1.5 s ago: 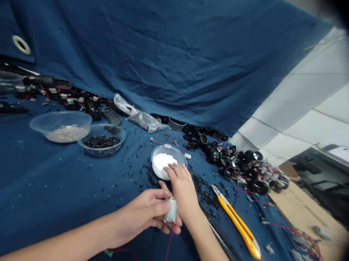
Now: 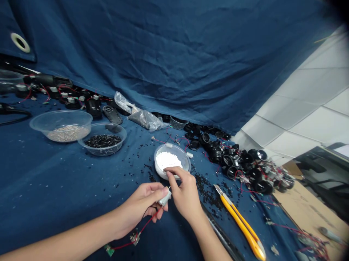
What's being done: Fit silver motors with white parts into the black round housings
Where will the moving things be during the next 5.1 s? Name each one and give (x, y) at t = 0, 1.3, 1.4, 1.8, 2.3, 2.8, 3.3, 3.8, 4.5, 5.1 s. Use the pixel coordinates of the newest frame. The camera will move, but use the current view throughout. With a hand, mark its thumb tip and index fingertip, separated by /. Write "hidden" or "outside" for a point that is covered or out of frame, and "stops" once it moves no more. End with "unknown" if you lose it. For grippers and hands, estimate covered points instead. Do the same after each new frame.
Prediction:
silver motor with wires: (165, 198) (162, 186) (161, 184) (162, 188) (162, 189) (162, 188) stops
left hand: (170, 186)/(166, 199) (169, 184)/(165, 191) (169, 184)/(165, 189) (171, 189)/(166, 191) (171, 190)/(166, 189) (172, 192)/(166, 191) (171, 192)/(167, 190) (169, 190)/(165, 191) (170, 190)/(166, 188) (166, 195)/(166, 189)
right hand: (169, 173)/(163, 174) (174, 170)/(173, 167) (173, 172)/(174, 171) (175, 175)/(176, 169) (172, 177)/(172, 175) (170, 179)/(170, 175) (169, 179)/(169, 177) (167, 180)/(168, 180) (169, 179)/(169, 177) (171, 191)/(169, 188)

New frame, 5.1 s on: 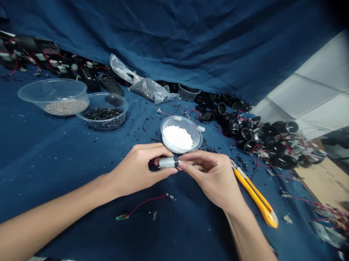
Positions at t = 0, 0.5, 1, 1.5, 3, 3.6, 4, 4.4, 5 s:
silver motor with wires: (167, 163) (158, 165) (158, 169) (157, 167) (158, 173) (158, 173) (159, 172) (184, 227) (197, 202)
small white plastic part: (179, 164) (169, 164) hidden hidden (167, 175) (167, 178) (170, 185) (174, 194) (180, 207)
left hand: (174, 168)/(174, 162) (162, 167)/(163, 162) (161, 173)/(164, 166) (161, 170)/(164, 164) (161, 177)/(164, 169) unknown
right hand: (179, 165)/(178, 161) (171, 165)/(168, 166) (168, 170)/(173, 178) (169, 170)/(179, 183) (169, 176)/(175, 189) (167, 178)/(173, 190) (168, 188)/(165, 176) (158, 232)/(155, 227) (181, 196)/(175, 201)

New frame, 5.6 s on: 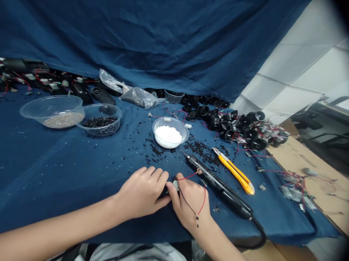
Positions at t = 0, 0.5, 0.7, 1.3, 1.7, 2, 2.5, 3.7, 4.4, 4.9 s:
silver motor with wires: (175, 186) (169, 189) (167, 186) (166, 188) (169, 185) (174, 186) (184, 201) (166, 168) (161, 185) (152, 195)
small white plastic part: hidden hidden hidden hidden hidden hidden (172, 206) (165, 156) (166, 181) (164, 186)
yellow utility knife: (234, 171) (234, 171) (234, 171) (234, 171) (234, 171) (234, 171) (234, 171) (234, 171) (221, 188) (187, 205)
left hand: (165, 191)/(161, 186) (163, 194)/(167, 184) (158, 189)/(163, 183) (160, 187)/(162, 186) (163, 186)/(162, 185) (174, 193)/(167, 188) (167, 208)/(171, 210) (168, 155)/(176, 166) (171, 191)/(169, 197) (172, 229)/(162, 203)
right hand: (169, 181)/(175, 185) (169, 192)/(172, 179) (167, 194)/(167, 183) (166, 191)/(170, 182) (166, 187)/(170, 185) (173, 190)/(167, 186) (187, 193)/(186, 213) (246, 252)/(209, 212) (219, 198)/(213, 179) (191, 227)/(190, 200)

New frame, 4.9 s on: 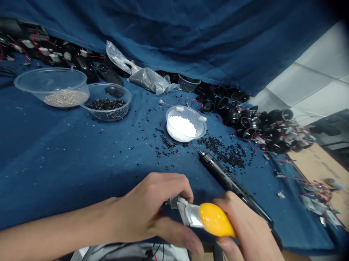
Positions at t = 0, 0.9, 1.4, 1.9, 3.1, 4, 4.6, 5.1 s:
silver motor with wires: (173, 202) (173, 204) (172, 202) (174, 181) (160, 166) (174, 164) (171, 160) (169, 161)
small white plastic part: (186, 191) (180, 204) (180, 204) hidden (170, 158) (184, 157) hidden hidden
yellow utility knife: (216, 220) hidden hidden (258, 174) (252, 179) stops
black round housing: hidden hidden hidden hidden (250, 114) (186, 148) (181, 151) (182, 155)
left hand: outside/(184, 213) (208, 258)/(181, 216) outside/(178, 211) (179, 182)/(166, 192) (172, 152)/(181, 158) (179, 173)/(174, 166) (176, 166)/(170, 164) (176, 163)/(171, 160)

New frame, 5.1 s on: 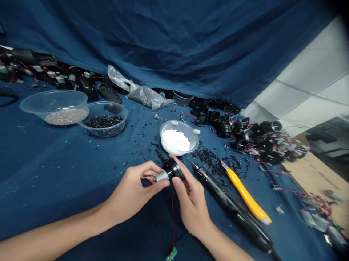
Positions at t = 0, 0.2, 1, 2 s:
small white plastic part: hidden hidden (178, 183) (183, 206)
black round housing: (173, 171) (174, 173) (179, 185) (182, 213)
left hand: (168, 180)/(164, 177) (170, 184)/(165, 179) (168, 193)/(167, 186) (167, 210)/(176, 198)
right hand: (174, 179)/(173, 156) (173, 186)/(175, 159) (173, 199)/(189, 175) (164, 225)/(179, 183)

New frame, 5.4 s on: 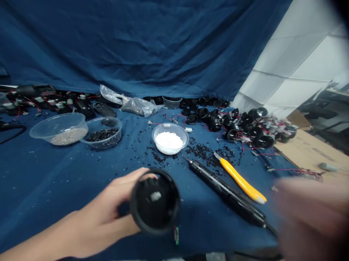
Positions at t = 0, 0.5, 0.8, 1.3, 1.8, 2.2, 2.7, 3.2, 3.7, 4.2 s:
black round housing: hidden (138, 110) (133, 119) (133, 121) stops
silver motor with wires: (167, 125) (167, 125) (167, 125) (167, 124) (172, 98) (227, 55) (246, 40) (222, 67) (234, 68) (211, 87)

